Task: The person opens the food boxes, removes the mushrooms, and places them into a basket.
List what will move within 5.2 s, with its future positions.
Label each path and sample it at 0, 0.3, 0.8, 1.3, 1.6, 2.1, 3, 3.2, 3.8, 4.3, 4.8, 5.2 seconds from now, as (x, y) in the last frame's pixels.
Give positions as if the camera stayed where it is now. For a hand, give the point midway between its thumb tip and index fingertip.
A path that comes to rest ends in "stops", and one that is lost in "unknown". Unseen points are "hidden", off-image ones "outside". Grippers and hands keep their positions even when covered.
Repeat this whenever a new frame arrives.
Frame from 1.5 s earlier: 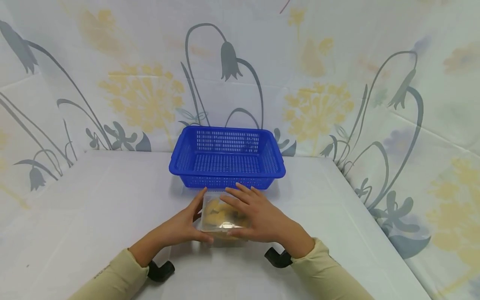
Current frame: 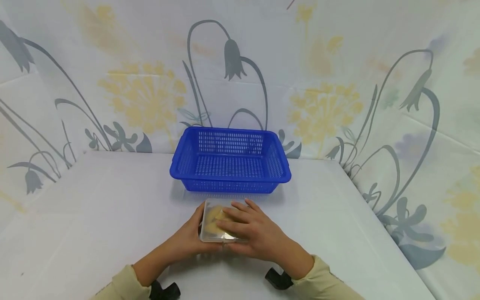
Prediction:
clear plastic food box with hinged lid: (227, 225) (227, 225) (227, 224) (228, 224) (227, 224) (228, 223) (229, 223) (229, 224) (229, 228) (227, 227) (220, 225) (215, 222)
slender yellow mushroom: hidden hidden hidden hidden hidden hidden hidden hidden (238, 213) (237, 213) (232, 211) (227, 207)
yellow mushroom with broad cap: hidden hidden hidden hidden hidden hidden hidden hidden (223, 222) (218, 223) (213, 221) (206, 217)
yellow mushroom with thick stem: hidden hidden hidden hidden hidden hidden hidden hidden (238, 232) (234, 233) (228, 231) (222, 227)
left hand: (220, 219) (220, 219) (222, 218) (221, 218) (221, 218) (220, 217) (220, 218) (220, 218) (217, 220) (213, 223) (208, 221) (204, 216)
right hand: (224, 235) (224, 235) (226, 236) (226, 233) (224, 232) (224, 231) (228, 225) (229, 224) (236, 199) (246, 177) (248, 164) (242, 161)

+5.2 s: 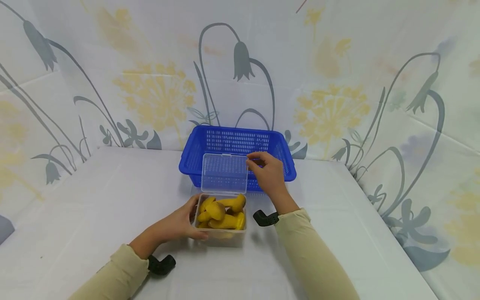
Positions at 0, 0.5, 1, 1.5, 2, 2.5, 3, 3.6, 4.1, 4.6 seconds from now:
slender yellow mushroom: (233, 203) (230, 201) (229, 201) (230, 201) (230, 201) (229, 201) (229, 196) (233, 190) (244, 177) (259, 159)
right hand: (249, 159) (245, 161) (247, 167) (241, 186) (235, 202) (233, 203) (235, 195) (242, 188) (255, 175) (271, 156)

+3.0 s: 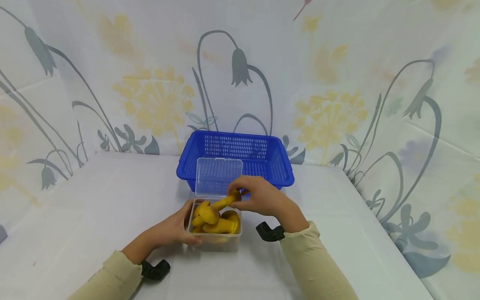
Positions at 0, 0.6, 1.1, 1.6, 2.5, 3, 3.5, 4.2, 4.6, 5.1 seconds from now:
slender yellow mushroom: (227, 201) (230, 195) (241, 182) (256, 163) (265, 160) (265, 166) (264, 172) (260, 177) stops
right hand: (232, 200) (239, 193) (253, 180) (269, 160) (277, 157) (274, 164) (272, 170) (270, 170) (263, 170) (247, 178)

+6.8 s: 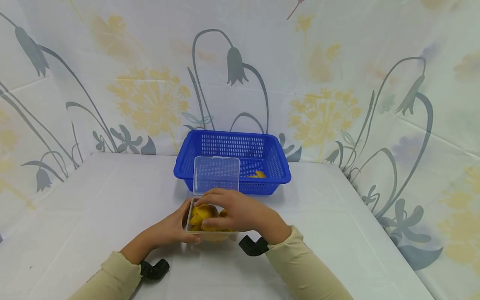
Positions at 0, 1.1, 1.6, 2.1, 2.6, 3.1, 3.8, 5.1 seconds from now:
yellow mushroom with broad cap: (205, 214) (204, 215) (205, 210) (209, 204) (223, 193) (238, 179) (257, 162) (265, 161)
right hand: (203, 214) (202, 217) (205, 212) (211, 205) (226, 191) (243, 177) (264, 158) (270, 155)

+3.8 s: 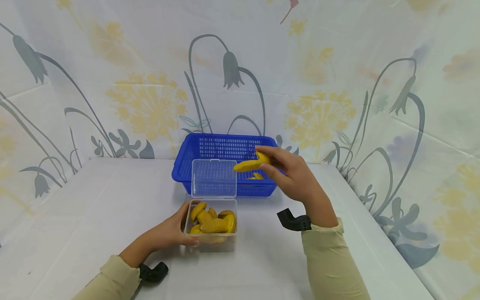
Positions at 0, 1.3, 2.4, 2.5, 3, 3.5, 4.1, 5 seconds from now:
yellow mushroom with broad cap: (253, 163) (262, 163) (262, 170) (262, 171) (264, 171) (265, 179) stops
right hand: (261, 159) (267, 157) (265, 166) (265, 167) (265, 169) (264, 167) (253, 169) (231, 193)

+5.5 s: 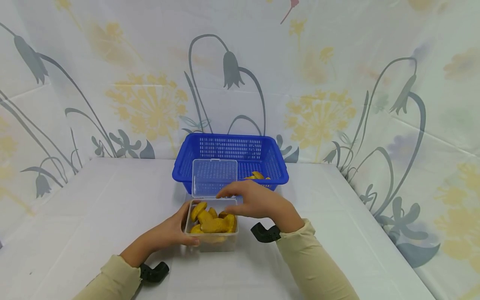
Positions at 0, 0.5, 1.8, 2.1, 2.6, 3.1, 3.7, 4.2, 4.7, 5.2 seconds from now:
yellow mushroom with thick stem: (218, 225) (218, 225) (217, 225) (217, 222) (218, 214) (222, 204) (229, 191) (240, 177) (248, 168) (252, 164)
right hand: (223, 205) (217, 219) (216, 225) (217, 221) (218, 214) (221, 206) (228, 193) (238, 180) (246, 170) (252, 165)

